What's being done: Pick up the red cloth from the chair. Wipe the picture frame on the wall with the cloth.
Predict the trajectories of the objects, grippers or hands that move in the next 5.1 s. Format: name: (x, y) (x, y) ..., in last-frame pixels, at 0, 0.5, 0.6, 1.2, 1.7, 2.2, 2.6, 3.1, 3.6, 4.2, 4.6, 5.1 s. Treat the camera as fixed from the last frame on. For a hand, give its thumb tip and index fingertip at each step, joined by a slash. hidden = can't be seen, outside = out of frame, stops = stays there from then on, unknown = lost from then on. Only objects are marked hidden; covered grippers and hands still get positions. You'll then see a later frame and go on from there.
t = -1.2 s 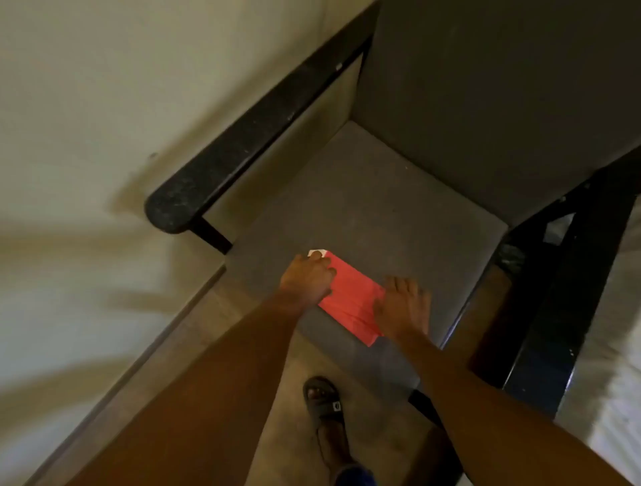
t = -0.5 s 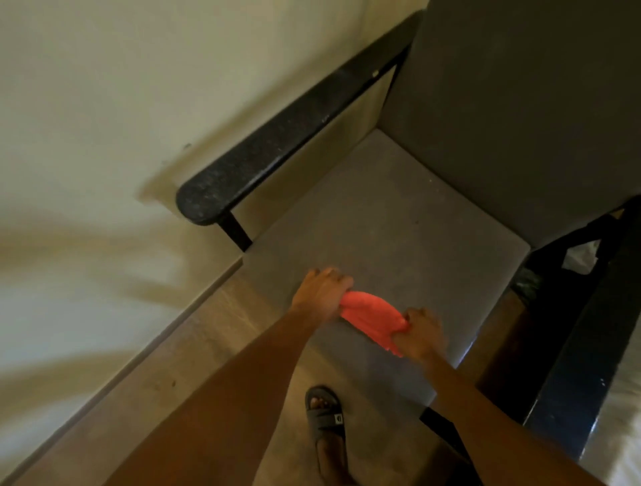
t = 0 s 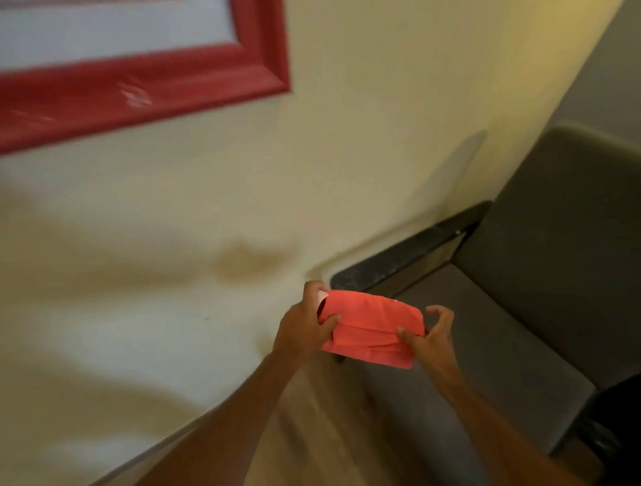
red cloth: (371, 328) outside outside hidden hidden hidden hidden hidden hidden hidden hidden hidden
left hand: (340, 316)/(325, 291) outside unknown
right hand: (401, 337)/(425, 315) outside outside unknown

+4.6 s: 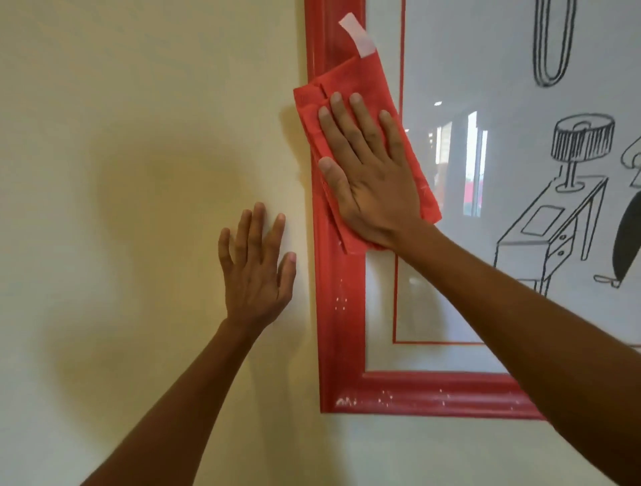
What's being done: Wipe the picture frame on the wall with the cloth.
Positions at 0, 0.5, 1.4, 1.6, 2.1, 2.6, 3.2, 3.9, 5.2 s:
red cloth: (366, 153) (360, 342) (473, 401) (415, 398) (506, 397) (595, 420) (596, 427) (627, 428) outside
left hand: (288, 252)/(274, 213) (287, 264)/(272, 228) (303, 297)/(294, 263) (302, 297)/(294, 263) (342, 321)/(327, 286) (481, 377)/(492, 341) (490, 381)/(497, 345) (539, 431)/(539, 386) outside
right hand: (324, 161)/(328, 111) (322, 353)/(332, 308) (433, 401)/(444, 362) (367, 402)/(373, 362) (471, 416)/(470, 376) (566, 423)/(571, 382) (567, 431)/(567, 389) (605, 409)/(618, 379) outside

